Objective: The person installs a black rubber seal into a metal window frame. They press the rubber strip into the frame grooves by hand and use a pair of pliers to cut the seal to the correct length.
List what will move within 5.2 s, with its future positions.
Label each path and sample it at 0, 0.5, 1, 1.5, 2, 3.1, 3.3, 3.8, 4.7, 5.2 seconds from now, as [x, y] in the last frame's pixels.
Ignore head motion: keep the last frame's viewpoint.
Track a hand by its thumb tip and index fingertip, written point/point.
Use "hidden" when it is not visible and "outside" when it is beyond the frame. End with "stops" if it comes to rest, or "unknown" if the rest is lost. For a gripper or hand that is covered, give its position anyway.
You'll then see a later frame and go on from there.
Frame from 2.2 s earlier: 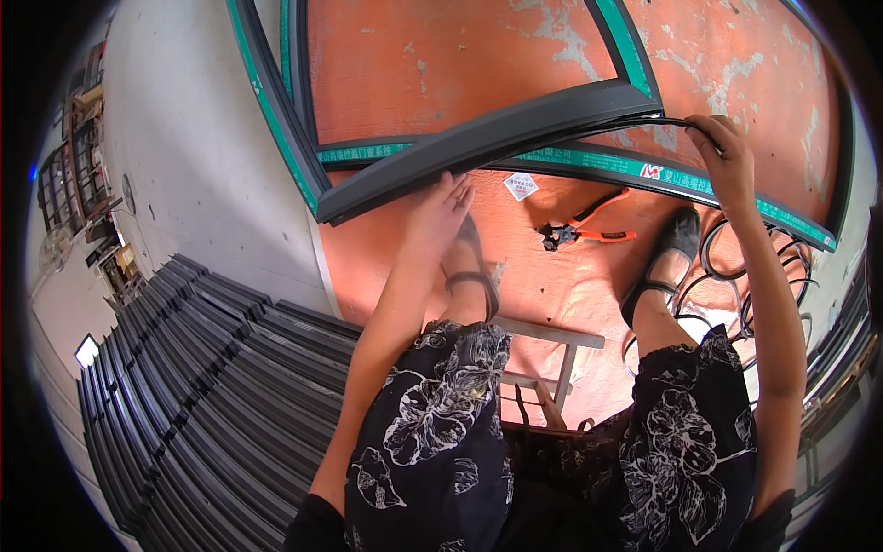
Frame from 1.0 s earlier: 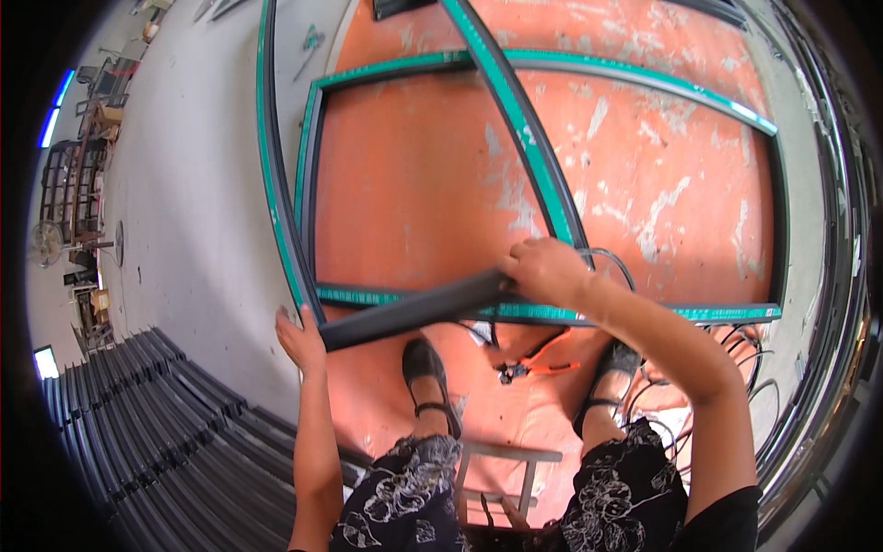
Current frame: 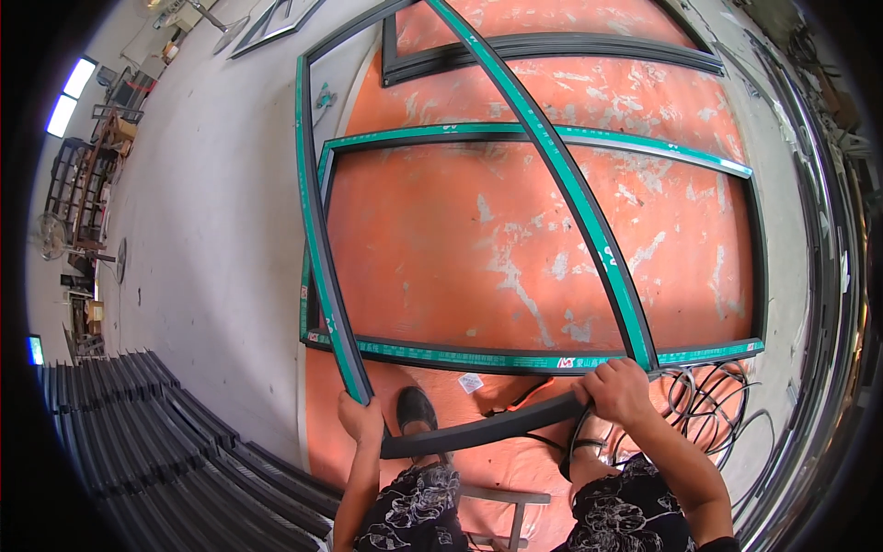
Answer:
dark metal window frame with green tape: [563, 166] [645, 179] [673, 231] [611, 246] [607, 246] [606, 235] [599, 238] stops
long black rubber seal strip: [552, 443] [614, 439] [631, 406] [498, 421] [497, 416] [489, 403] [482, 403] [481, 409] [474, 410] [470, 408]
left hand: [372, 398]/[357, 396] [417, 382]/[395, 379] [399, 235]/[376, 213] [380, 311]/[391, 311] [374, 274]/[384, 276] [388, 276]/[398, 281] [390, 281]/[405, 283] [396, 285]/[408, 284] [392, 283]/[402, 283] [398, 286]/[409, 288]
right hand: [581, 386]/[596, 387] [624, 403]/[634, 406] [542, 387]/[553, 378] [530, 434]/[519, 418] [531, 434]/[523, 421] [519, 423]/[518, 412] [517, 413]/[518, 407] [505, 429]/[497, 435] [498, 428]/[491, 443] [494, 429]/[487, 441]

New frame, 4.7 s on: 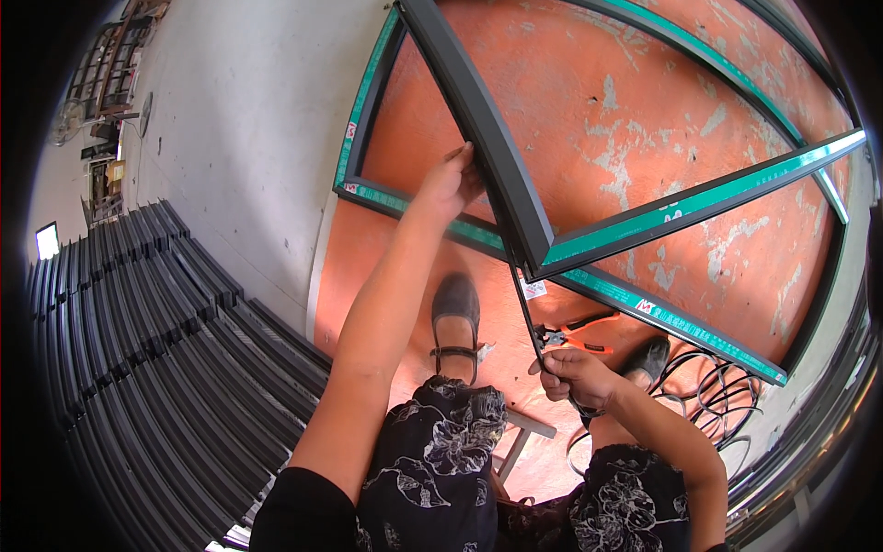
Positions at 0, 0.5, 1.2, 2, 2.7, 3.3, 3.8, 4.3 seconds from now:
dark metal window frame with green tape: [724, 192] [723, 194] [717, 163] [716, 167] [705, 220] [715, 236] [703, 215] [704, 216]
long black rubber seal strip: [530, 328] [524, 323] [523, 276] [515, 281] [510, 345] [532, 358] [521, 331] [517, 334]
left hand: [469, 144]/[482, 147] [476, 150]/[488, 156] [466, 123]/[480, 127] [480, 150]/[488, 159] [500, 223]/[506, 233] [507, 280]/[511, 280] [481, 250]/[486, 249] [490, 258]/[495, 262]
right hand: [548, 357]/[534, 372] [541, 355]/[528, 366] [541, 315]/[537, 315] [535, 316]/[528, 319] [534, 381]/[530, 377] [551, 392]/[548, 388] [542, 366]/[541, 362] [537, 369]/[535, 365]

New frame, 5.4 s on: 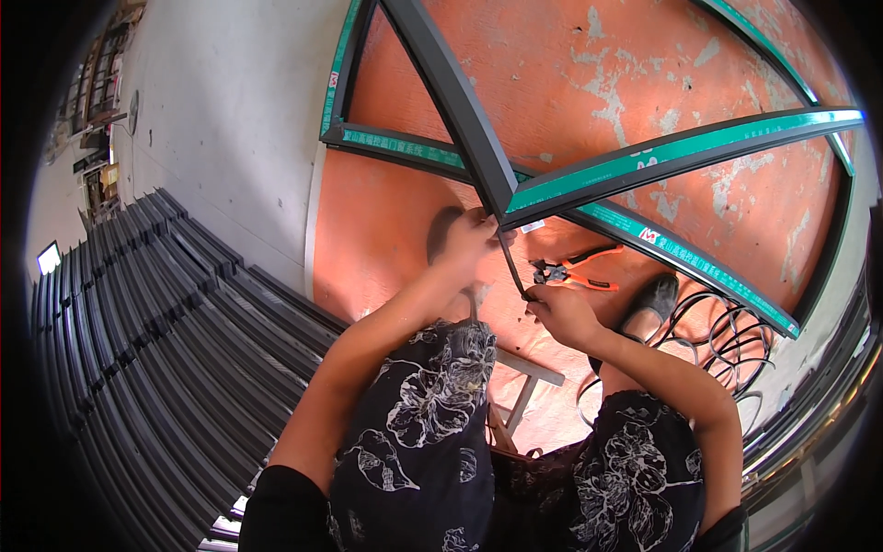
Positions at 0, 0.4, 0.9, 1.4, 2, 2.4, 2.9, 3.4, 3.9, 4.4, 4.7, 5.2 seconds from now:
dark metal window frame with green tape: [704, 146] [684, 146] [678, 152] stops
long black rubber seal strip: [515, 273] [514, 295] [518, 308] [514, 303] [503, 298] [498, 291] [499, 289] [507, 310] [480, 279] [488, 270] [491, 271] [504, 239]
orange-handled cutting pliers: [568, 272] [560, 269] [563, 271] [527, 260] [508, 255] [503, 256] [504, 254] [558, 253] [582, 246] stops
left hand: [494, 215]/[500, 215] [463, 221]/[467, 216] [467, 246]/[474, 250] [467, 246]/[476, 257] [463, 248]/[469, 255] [460, 246]/[458, 251] [459, 247]/[458, 250] [466, 246]/[475, 261] [460, 233]/[464, 231] [465, 215]/[470, 218] [466, 222]/[470, 226] [470, 237]/[476, 237]
right hand: [530, 307]/[530, 301] [561, 296]/[554, 272] [576, 286]/[570, 255] [539, 283]/[526, 257] [523, 275]/[506, 254] [516, 278]/[508, 259] [516, 274]/[508, 255] [573, 269]/[572, 251] [478, 293]/[481, 298] [489, 286]/[495, 291] [494, 287]/[501, 291] [511, 247]/[516, 240]

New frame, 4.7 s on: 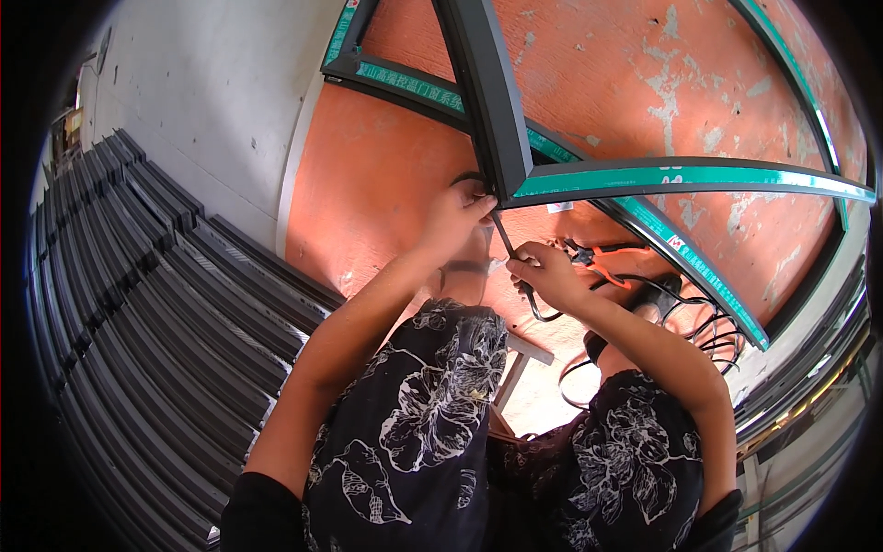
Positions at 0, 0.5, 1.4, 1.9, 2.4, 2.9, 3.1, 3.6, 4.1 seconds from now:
dark metal window frame with green tape: [726, 177] [725, 176] [723, 177] [726, 175] [718, 171] [726, 174] [730, 175] [621, 170] [588, 157]
long black rubber seal strip: [509, 248] [532, 218] [537, 208] [536, 205] [581, 221] [759, 164] [741, 117] [592, 142] [706, 231]
left hand: [488, 190]/[490, 195] [492, 209]/[496, 209] [508, 206]/[506, 203] [515, 206]/[511, 200] [509, 209]/[504, 204] [507, 202]/[504, 200] [498, 206]/[494, 206] [329, 149]/[319, 142] [346, 149]/[353, 145]
right hand: [510, 266]/[515, 270] [543, 230]/[549, 222] [555, 214]/[554, 201] [557, 215]/[552, 203] [628, 243]/[623, 219] [834, 188]/[834, 166] [775, 150]/[780, 166] [672, 167]/[671, 174] [739, 268]/[743, 248]

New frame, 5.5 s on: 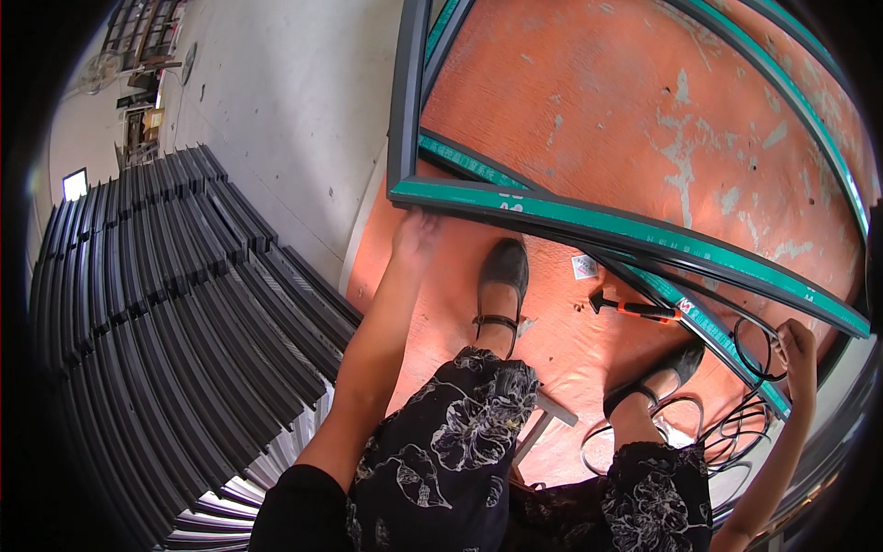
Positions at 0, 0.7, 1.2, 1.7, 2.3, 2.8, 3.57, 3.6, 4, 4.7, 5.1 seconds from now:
long black rubber seal strip: [731, 306] [737, 286] [737, 282] [734, 295] [735, 285] [735, 297] stops
left hand: [416, 204]/[424, 200] [435, 208]/[441, 202] [464, 216]/[472, 209] [445, 212]/[454, 208] [441, 210]/[445, 205] [460, 212]/[462, 205] [489, 217]/[490, 208] [489, 218]/[490, 209] [506, 222]/[506, 213] [540, 226]/[540, 221] [555, 241]/[556, 235]
right hand: [781, 326]/[779, 346] [778, 299]/[780, 308] [775, 300]/[776, 304] [771, 312]/[772, 316] [765, 302]/[767, 304] [769, 326]/[775, 322] [773, 313]/[774, 315] [773, 313]/[774, 315] [768, 309]/[772, 311] [763, 308]/[765, 308] [763, 312]/[765, 313]

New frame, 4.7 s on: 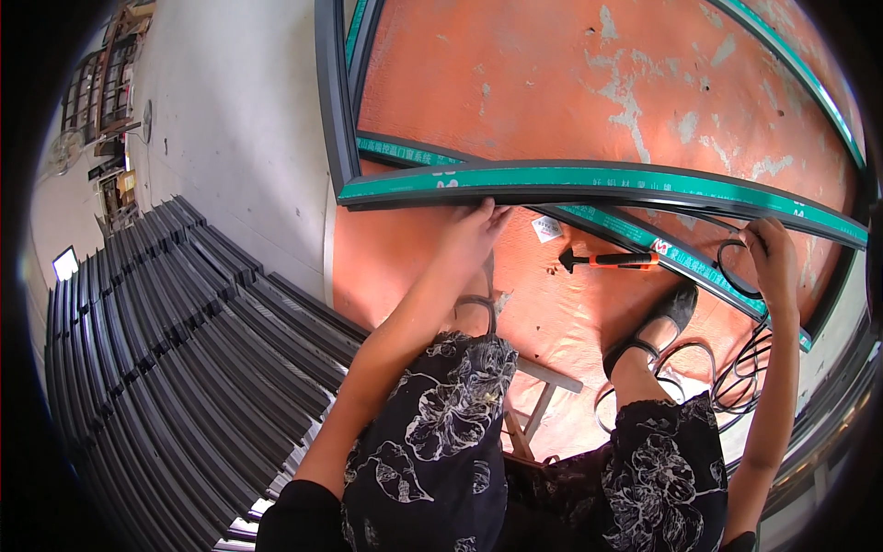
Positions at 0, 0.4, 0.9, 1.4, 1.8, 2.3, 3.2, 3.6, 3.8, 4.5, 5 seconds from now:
dark metal window frame with green tape: [566, 181] [567, 184] [566, 183] [567, 184] [565, 181] [567, 181] [648, 233] [543, 200] [504, 176] [529, 100] [634, 180]
long black rubber seal strip: [715, 221] [713, 226] [711, 227] [709, 227] [708, 226] [708, 230] [713, 246] [621, 231] [594, 212] [625, 132] [769, 337]
left hand: [491, 200]/[491, 194] [509, 211]/[508, 204] [497, 206]/[496, 200] [508, 206]/[506, 202] [516, 201]/[515, 200] [397, 205]/[397, 201] [418, 154]/[411, 160] [379, 49]/[370, 65] [347, 87]/[338, 90] [409, 64]/[395, 70] [384, 78]/[388, 81]
right hand: [749, 234]/[751, 234] [750, 239]/[753, 240] [746, 241]/[749, 241] [745, 240]/[748, 240] [742, 240]/[746, 239] [741, 242]/[743, 242] [731, 240]/[742, 251] [642, 254]/[657, 260] [632, 239]/[647, 249] [677, 159]/[691, 176] [689, 235]/[715, 225]

